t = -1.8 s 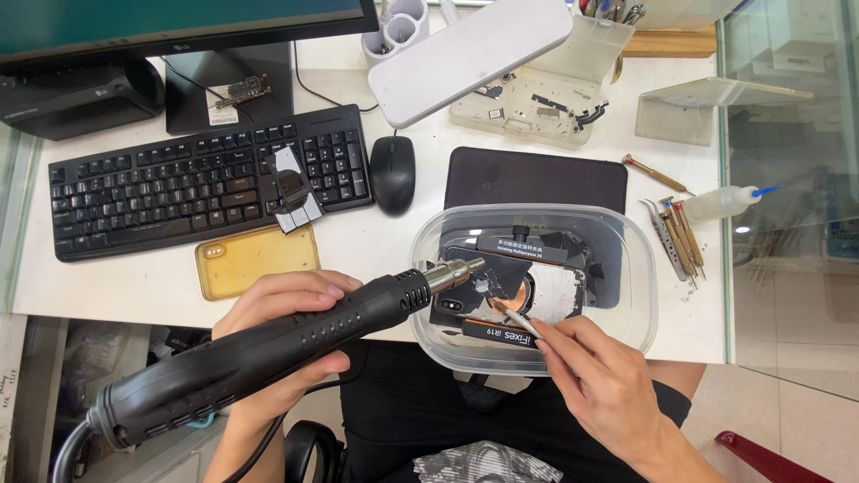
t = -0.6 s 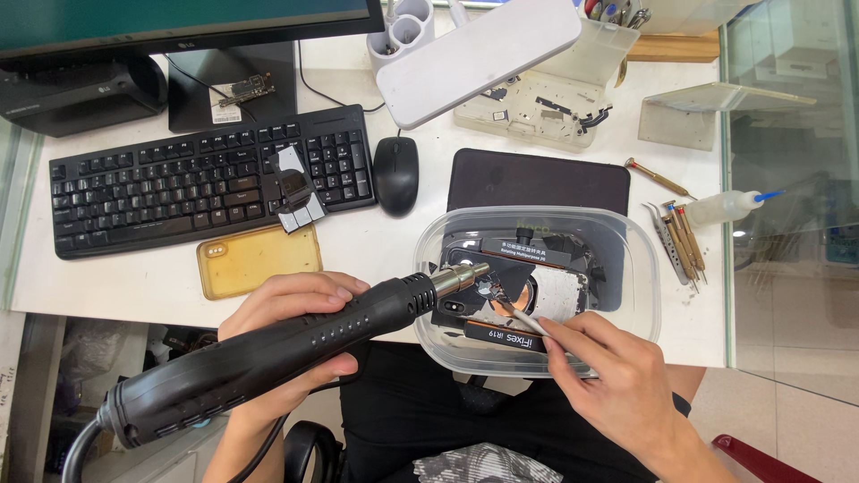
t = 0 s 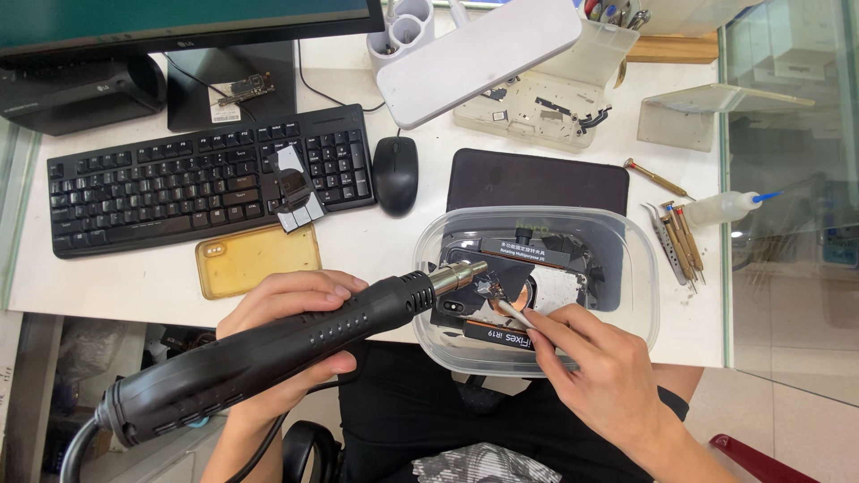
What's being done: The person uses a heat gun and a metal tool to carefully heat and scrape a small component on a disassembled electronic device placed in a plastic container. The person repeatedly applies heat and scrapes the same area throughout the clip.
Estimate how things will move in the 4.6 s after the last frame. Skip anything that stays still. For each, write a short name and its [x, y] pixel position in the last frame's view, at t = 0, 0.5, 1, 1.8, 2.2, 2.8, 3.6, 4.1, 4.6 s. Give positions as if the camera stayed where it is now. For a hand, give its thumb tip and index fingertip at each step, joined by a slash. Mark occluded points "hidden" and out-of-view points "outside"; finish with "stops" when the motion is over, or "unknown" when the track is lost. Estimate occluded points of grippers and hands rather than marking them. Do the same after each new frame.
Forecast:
thin metal scraping tool: [521, 318] [523, 315] [636, 291] [647, 375] [634, 365] [539, 315] [538, 310] [523, 315] [520, 283]
right hand: [534, 337]/[530, 314] [537, 331]/[525, 304] [655, 310]/[650, 285] [722, 439]/[679, 387] [674, 395]/[661, 362] [562, 334]/[559, 311] [558, 328]/[554, 311] [542, 336]/[539, 315] [549, 294]/[532, 273]

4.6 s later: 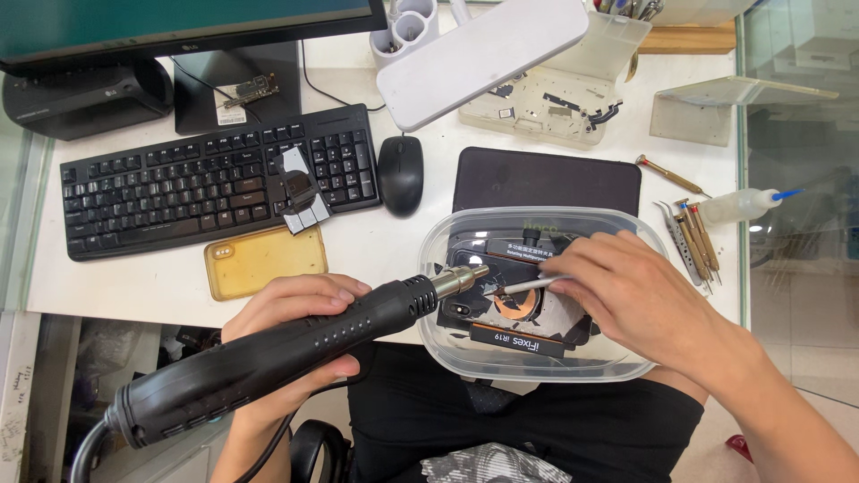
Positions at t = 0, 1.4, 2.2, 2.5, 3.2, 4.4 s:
left hand: [366, 360]/[344, 303] [373, 374]/[357, 316] [373, 366]/[358, 311] [372, 366]/[357, 311] [371, 367]/[354, 311] [365, 379]/[351, 318]
right hand: [563, 296]/[545, 274] [564, 277]/[545, 266] [559, 280]/[551, 269] [564, 283]/[558, 268] [562, 299]/[554, 284] [558, 294]/[543, 282]

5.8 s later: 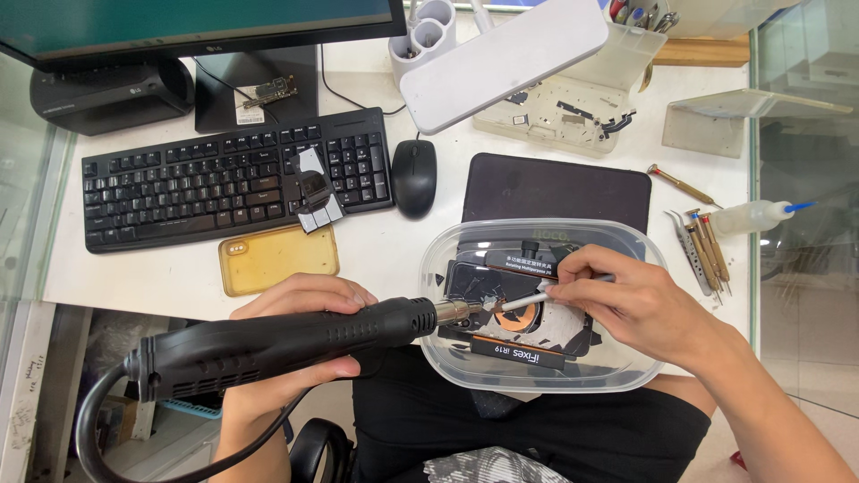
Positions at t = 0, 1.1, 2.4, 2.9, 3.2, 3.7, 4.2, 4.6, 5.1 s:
thin metal scraping tool: [529, 301] [535, 309] [528, 314] [528, 313] [534, 316] [519, 325] [525, 318] [527, 304] [520, 307]
right hand: [571, 307]/[551, 293] [574, 320]/[561, 304] [576, 325]/[556, 308] [571, 326]/[551, 309] [564, 335]/[558, 317] [543, 355]/[538, 335] [552, 338]/[541, 315] [554, 310]/[538, 295] [551, 321]/[533, 300]

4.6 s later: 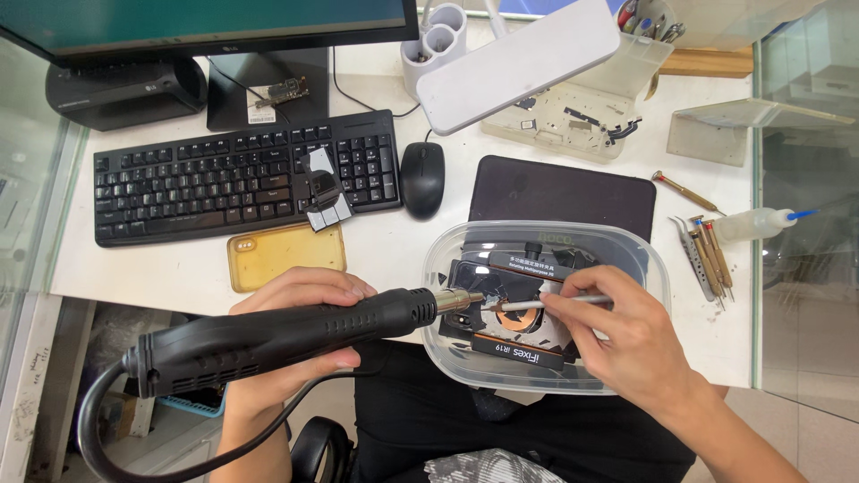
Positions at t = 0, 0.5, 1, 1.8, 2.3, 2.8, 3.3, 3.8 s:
thin metal scraping tool: [532, 305] [524, 308] [528, 313] [524, 316] [525, 313] [517, 319] stops
right hand: [558, 311]/[542, 295] [554, 322]/[537, 301] [552, 330]/[547, 307] [553, 336]/[547, 314] [551, 331]/[549, 313] [542, 345]/[541, 327] [538, 341]/[539, 323] [548, 340]/[539, 318]

